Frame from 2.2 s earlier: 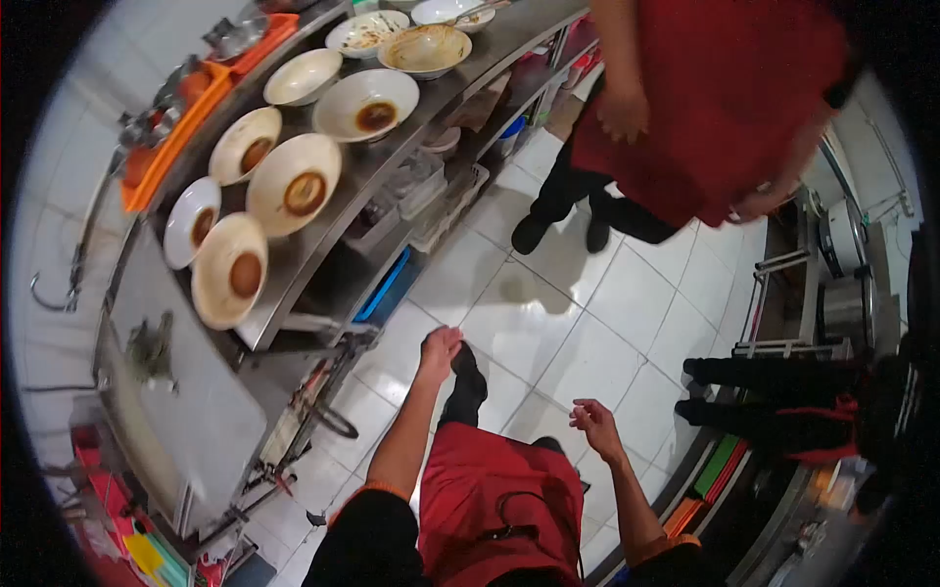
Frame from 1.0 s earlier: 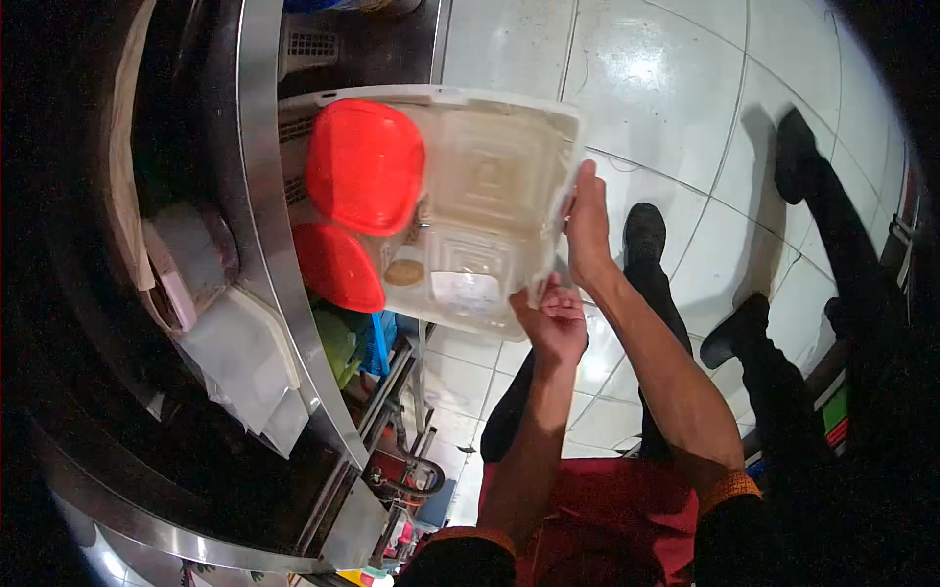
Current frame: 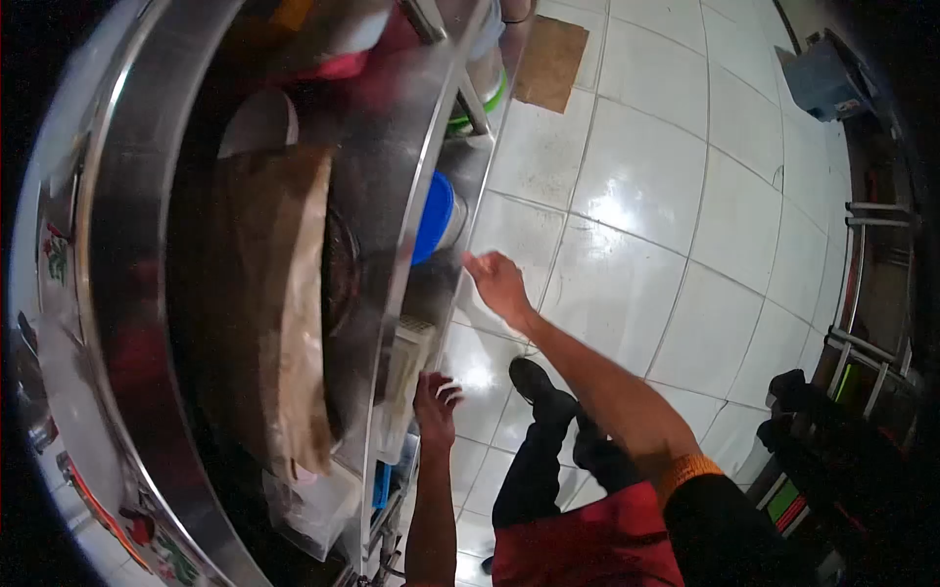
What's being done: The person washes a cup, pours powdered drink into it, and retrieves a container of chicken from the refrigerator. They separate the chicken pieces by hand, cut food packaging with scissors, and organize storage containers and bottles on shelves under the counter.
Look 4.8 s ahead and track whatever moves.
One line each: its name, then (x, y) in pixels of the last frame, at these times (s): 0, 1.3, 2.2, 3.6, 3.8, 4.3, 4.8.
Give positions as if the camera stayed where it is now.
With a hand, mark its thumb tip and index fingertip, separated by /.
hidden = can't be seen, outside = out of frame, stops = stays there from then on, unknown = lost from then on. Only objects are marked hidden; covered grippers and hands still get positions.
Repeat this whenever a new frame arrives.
white plastic basket: hidden (382, 205) (455, 249) stops
blue-lidded container of pickled chilies: (436, 217) (634, 235) (642, 237) (446, 85) (365, 105) (334, 111) (334, 111)
white container labeled Garam: hidden hidden (448, 261) (373, 402) (347, 404) (335, 387) (335, 387)
clear bottle with white cap: hidden hidden hidden (446, 301) (446, 301) (446, 301) (404, 273)
small plastic jug with white cap: hidden hidden (466, 346) (466, 346) (466, 346) (466, 346) (466, 306)
left hand: (419, 375)/(439, 375) (367, 239)/(341, 237) (511, 290)/(470, 286) (401, 450)/(417, 468) (389, 449)/(385, 462) (443, 417)/(410, 419) (475, 312)/(458, 296)
right hand: (464, 254)/(482, 266) (661, 217)/(656, 217) (679, 227)/(667, 222) outside outside/(383, 10) (465, 121)/(463, 136) (392, 289)/(388, 254)

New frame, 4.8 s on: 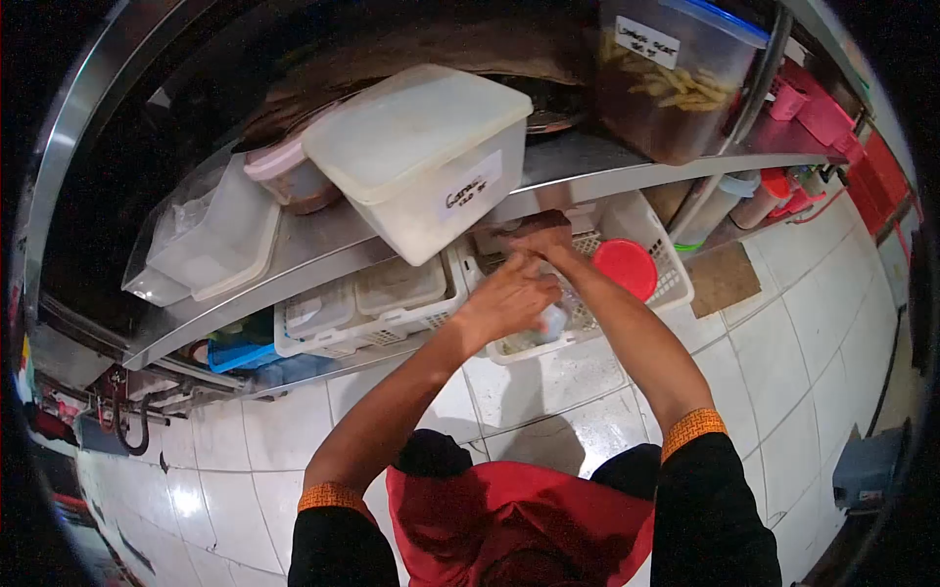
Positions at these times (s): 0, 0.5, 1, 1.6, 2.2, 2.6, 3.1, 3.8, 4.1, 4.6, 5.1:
white plastic basket: (580, 279) (580, 279) (580, 279) (580, 279) (580, 279) (580, 279) (580, 279) (580, 279) (580, 279) (580, 279) (560, 288)
clear bottle with white cap: (521, 242) (591, 284) (564, 253) stops
small plastic jug with white cap: (540, 316) (560, 321) (545, 313) stops
square translucent lidded container: (578, 219) (578, 219) (579, 222) (645, 229) (825, 175) (794, 120) stops
square translucent lidded container: (399, 286) (399, 286) (399, 286) (399, 286) (399, 286) (399, 286) (398, 270) (373, 302) (362, 311) (397, 316) (689, 320)
left hand: (542, 327)/(550, 296) (569, 329)/(557, 303) (503, 375)/(501, 331) (500, 379)/(498, 356) (378, 402)/(378, 397) (346, 376)/(343, 370) (380, 251)/(367, 245) (308, 280)/(306, 277) (303, 299)/(307, 296) (334, 336)/(338, 333) (556, 369)/(549, 353)
right hand: (499, 239)/(523, 223) (600, 285)/(613, 274) (581, 192)/(588, 204) (690, 211)/(684, 231) (877, 197)/(868, 195) (844, 136)/(831, 130) (836, 134)/(825, 143) (604, 281)/(599, 273) (388, 292)/(423, 281) (445, 320)/(465, 314) (744, 338)/(736, 321)

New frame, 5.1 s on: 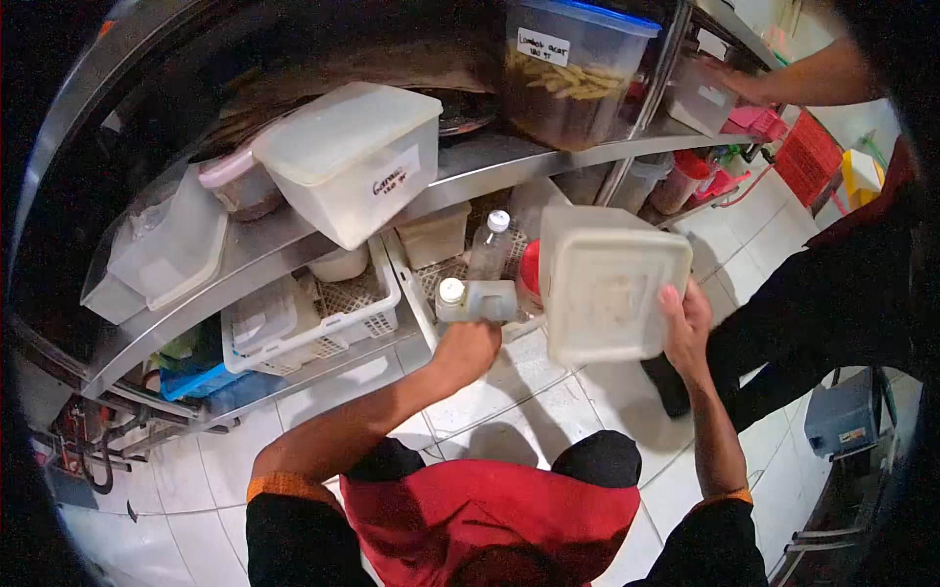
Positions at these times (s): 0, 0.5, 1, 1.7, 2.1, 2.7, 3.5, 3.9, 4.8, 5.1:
white plastic basket: (485, 279) (522, 312) (509, 294) (511, 271) (511, 271) (514, 277) (511, 276) (511, 285) (510, 277) (516, 282)
clear bottle with white cap: (491, 247) (491, 247) (491, 247) (534, 266) (585, 286) (555, 325) stops
small plastic jug with white cap: (476, 302) (476, 302) (476, 302) (509, 343) (503, 329) (494, 310) (504, 323) stops
square translucent lidded container: (609, 286) (556, 240) (507, 209) stops
container with paper note on lid: (272, 316) (272, 316) (272, 316) (272, 316) (272, 316) (272, 316) (272, 316) (284, 335) (239, 340) (240, 350)
left hand: (490, 352)/(482, 339) (490, 434)/(492, 418) (515, 419)/(517, 400) (517, 387)/(522, 349) (518, 373)/(525, 326) (500, 355)/(495, 301) (224, 300)/(218, 291) (225, 301)/(220, 294) (191, 347)/(202, 350) (195, 361)/(204, 367)
right hand: (662, 288)/(653, 276) (591, 226)/(586, 233) (474, 265)/(469, 237) (547, 245)/(563, 237) (598, 258)/(612, 247) (637, 297)/(623, 310) (598, 307)/(593, 311) (602, 307)/(596, 312) (604, 305)/(599, 309) (613, 302)/(607, 307)

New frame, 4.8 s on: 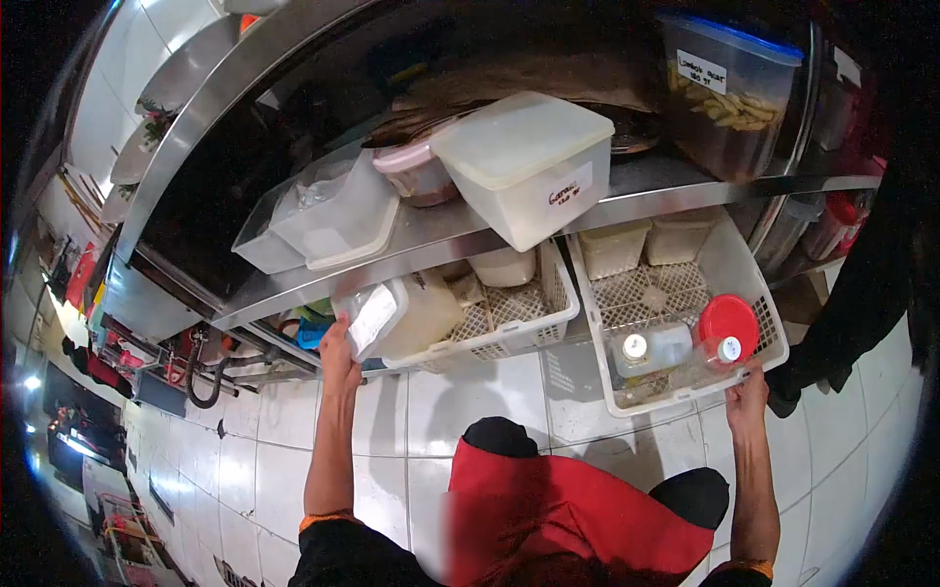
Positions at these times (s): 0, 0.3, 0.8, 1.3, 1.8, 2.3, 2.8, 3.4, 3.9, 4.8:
white plastic basket: (673, 308) (677, 314) (670, 313) (689, 325) (673, 313) (654, 282) stops
white container labeled Garam: (524, 166) (524, 166) (524, 166) (524, 166) (524, 166) (524, 166) (524, 166) (524, 166) (573, 205) (475, 264)
container with paper note on lid: (397, 316) (392, 325) (395, 365) (666, 321) (636, 290) (615, 248) (603, 249) stops
left hand: (343, 311)/(353, 316) (344, 324)/(352, 331) (320, 362)/(327, 352) (668, 275)/(647, 290) (626, 293)/(626, 270) (639, 260)/(631, 235) (594, 287)/(576, 250) (584, 270)/(569, 253) (544, 276)/(516, 220) (544, 313)/(511, 276)
right hand: (752, 356)/(747, 359) (761, 355)/(754, 359) (763, 351)/(753, 349) (769, 371)/(759, 369) (751, 348)/(741, 347) (728, 291)/(714, 307) (692, 214)/(691, 215) (629, 238)/(634, 214) (731, 216)/(692, 243) (714, 231)/(713, 236)

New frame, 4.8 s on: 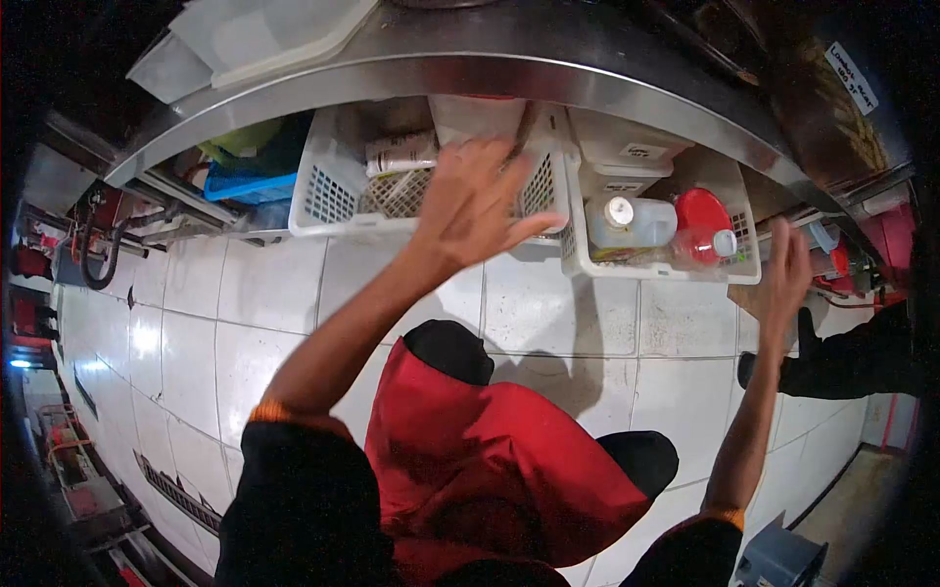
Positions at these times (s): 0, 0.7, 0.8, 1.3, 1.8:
square translucent lidded container: (891, 198) (891, 198) (891, 198) (892, 209) (884, 384)
left hand: (558, 223)/(527, 155) (463, 235)/(457, 206) (443, 249)/(443, 221) (714, 375)/(730, 336) (851, 325)/(846, 329)
right hand: (778, 226)/(770, 227) (826, 251)/(828, 260) (877, 246)/(884, 252) unknown

